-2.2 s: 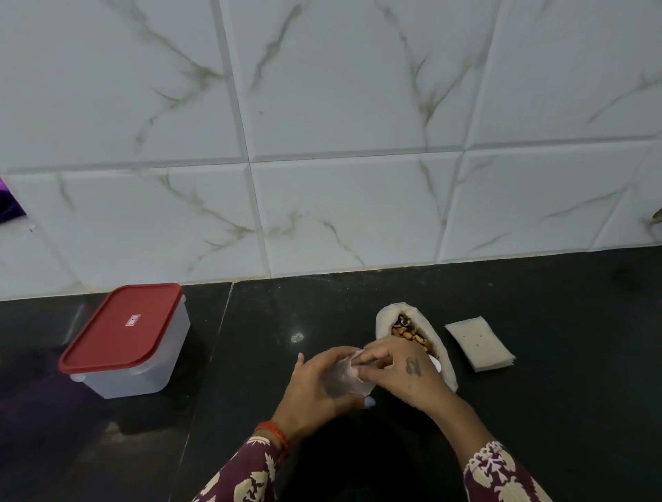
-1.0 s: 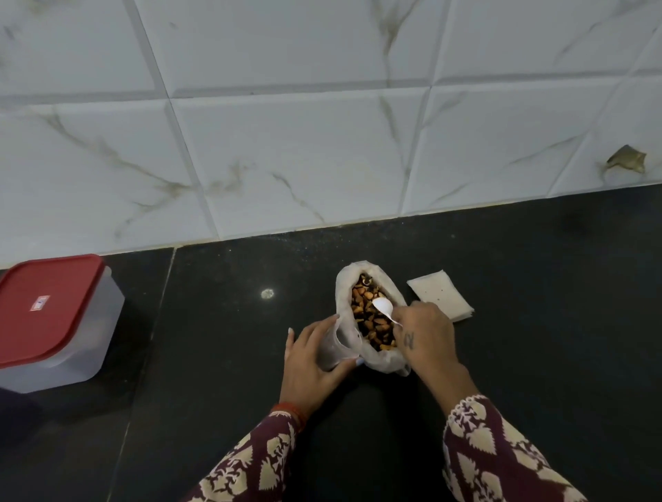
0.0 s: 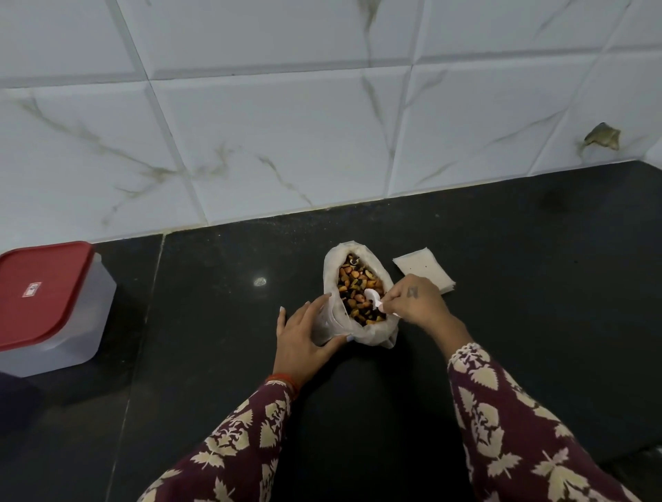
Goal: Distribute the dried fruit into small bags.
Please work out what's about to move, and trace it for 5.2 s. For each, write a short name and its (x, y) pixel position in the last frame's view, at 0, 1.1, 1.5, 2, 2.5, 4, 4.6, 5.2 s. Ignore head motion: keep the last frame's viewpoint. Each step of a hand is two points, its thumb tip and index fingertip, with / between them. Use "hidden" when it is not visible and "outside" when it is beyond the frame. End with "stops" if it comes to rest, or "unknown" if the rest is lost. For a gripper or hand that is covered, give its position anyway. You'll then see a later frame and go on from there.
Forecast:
small clear zip bag: (327, 323) (329, 309) (337, 293) (337, 296) (339, 296) (323, 307) (326, 310) (330, 312)
white plastic measuring spoon: (376, 301) (388, 298) (374, 285) (357, 287) (357, 285) (363, 282) (373, 277) (374, 283)
left hand: (351, 333)/(329, 293) (353, 319)/(327, 281) (365, 307)/(338, 269) (363, 310)/(343, 277) (367, 306)/(341, 278) (350, 321)/(325, 286) (352, 323)/(329, 290) (352, 327)/(324, 288)
right hand: (381, 304)/(382, 306) (390, 295)/(390, 294) (376, 278)/(371, 281) (359, 294)/(364, 299) (363, 292)/(365, 292) (366, 285)/(364, 285) (378, 276)/(377, 278) (379, 285)/(379, 293)

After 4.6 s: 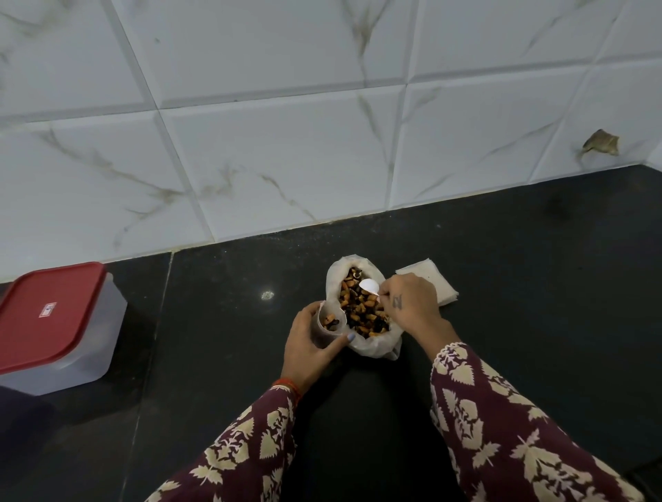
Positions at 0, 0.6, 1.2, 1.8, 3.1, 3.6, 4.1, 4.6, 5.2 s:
white plastic measuring spoon: (374, 289) (376, 295) (379, 304) (384, 307) (385, 290) (379, 307) (374, 308) (376, 314) (380, 309)
right hand: (380, 288)/(379, 290) (382, 297)/(382, 304) (386, 299)/(386, 307) (389, 304)/(388, 307) (393, 290)/(390, 287) (383, 298)/(382, 300) (379, 306)/(380, 315) (376, 310)/(378, 316) (385, 309)/(381, 313)

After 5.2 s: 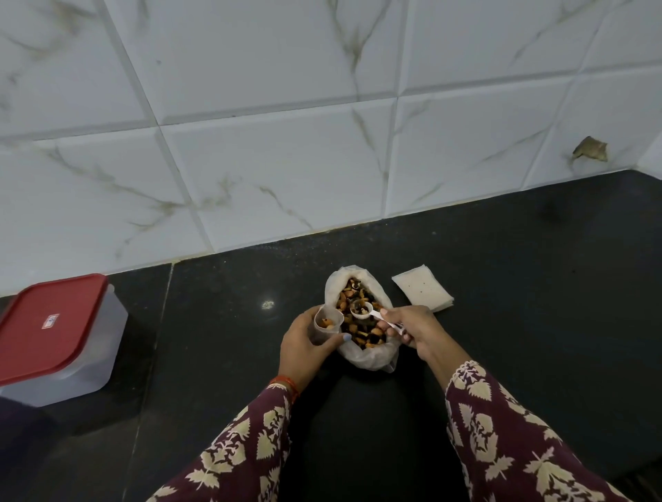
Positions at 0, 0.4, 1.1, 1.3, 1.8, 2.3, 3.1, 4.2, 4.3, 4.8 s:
small clear zip bag: (327, 324) (328, 313) (328, 319) (329, 320) (329, 321) (331, 317) (320, 330) (270, 345) (273, 345) (252, 349)
white plastic measuring spoon: (376, 315) (356, 300) (344, 307) (344, 306) (345, 311) (353, 293) (377, 323) stops
left hand: (349, 337)/(328, 306) (354, 323)/(332, 294) (352, 325)/(332, 301) (352, 326)/(332, 300) (351, 329)/(333, 304) (354, 329)/(335, 304) (339, 343)/(325, 313) (265, 330)/(264, 322) (259, 330)/(258, 321) (234, 321)/(238, 326)
right hand: (381, 314)/(378, 318) (364, 300)/(361, 298) (359, 312)/(353, 306) (357, 311)/(351, 301) (360, 315)/(354, 308) (363, 301)/(360, 295) (325, 335)/(330, 327) (277, 328)/(272, 328) (292, 314)/(288, 313) (268, 321)/(265, 319)

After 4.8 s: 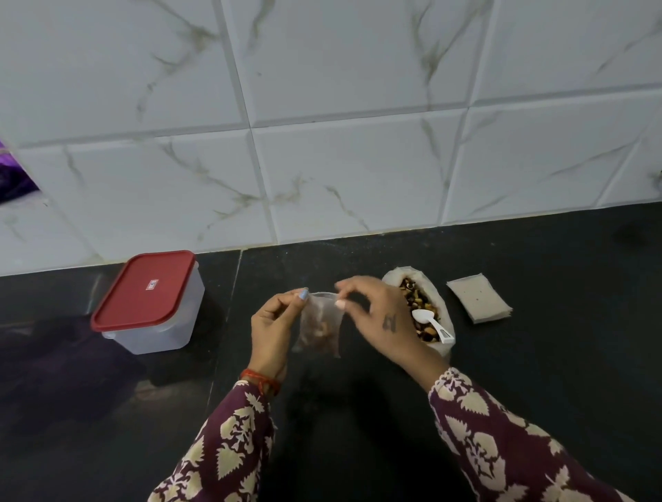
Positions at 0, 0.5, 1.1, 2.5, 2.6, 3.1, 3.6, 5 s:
small clear zip bag: (321, 325) (330, 332) (333, 330) (326, 327) (323, 330) (288, 347) (256, 282) (256, 276)
left hand: (307, 299)/(311, 303) (316, 301)/(322, 311) (322, 308)/(326, 308) (306, 305)/(321, 310) (301, 313)/(317, 317) (262, 320)/(279, 331) (236, 254)/(252, 270) (431, 288)/(411, 260)
right hand: (336, 303)/(335, 300) (331, 312)/(334, 306) (334, 303)/(332, 308) (347, 306)/(345, 296) (348, 316)/(341, 316) (317, 317)/(299, 333) (273, 250)/(267, 276) (427, 290)/(432, 268)

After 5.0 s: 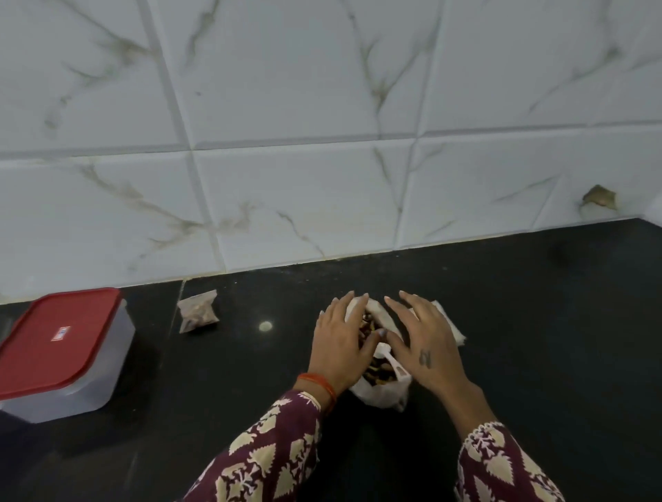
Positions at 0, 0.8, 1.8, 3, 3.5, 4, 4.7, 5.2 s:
white plastic measuring spoon: (390, 359) (390, 359) (390, 359) hidden (389, 359) (386, 341) (380, 329) (385, 338)
small clear zip bag: hidden (435, 326) (427, 319) (318, 366) (323, 368) (339, 378) stops
left hand: (387, 328)/(366, 294) (434, 323)/(403, 301) (422, 295)/(412, 270) (347, 402)/(323, 332) (351, 395)/(327, 339) (369, 404)/(340, 343) (365, 383)/(342, 343) (362, 385)/(342, 347)
right hand: (383, 328)/(388, 302) (431, 319)/(423, 294) (433, 298)/(436, 296) (331, 372)/(306, 351) (379, 342)/(378, 330) (394, 346)/(390, 335) (390, 330)/(384, 323) (396, 337)/(387, 331)

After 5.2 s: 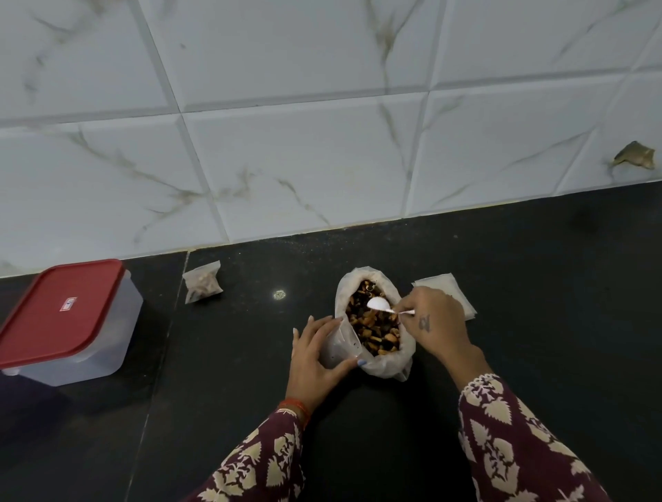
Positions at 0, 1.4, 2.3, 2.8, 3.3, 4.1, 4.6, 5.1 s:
white plastic measuring spoon: (389, 308) (376, 325) (374, 318) (369, 315) (393, 308) (381, 314) (381, 323) (388, 319)
left hand: (362, 356)/(343, 317) (368, 363)/(348, 319) (367, 341)/(342, 304) (365, 342)/(342, 311) (362, 351)/(339, 314) (362, 354)/(341, 316) stops
right hand: (399, 308)/(391, 301) (385, 318)/(385, 331) (380, 321)/(377, 312) (385, 324)/(378, 313) (398, 325)/(398, 319) (390, 315)/(378, 304) (395, 318)/(380, 309) (396, 314)/(386, 309)

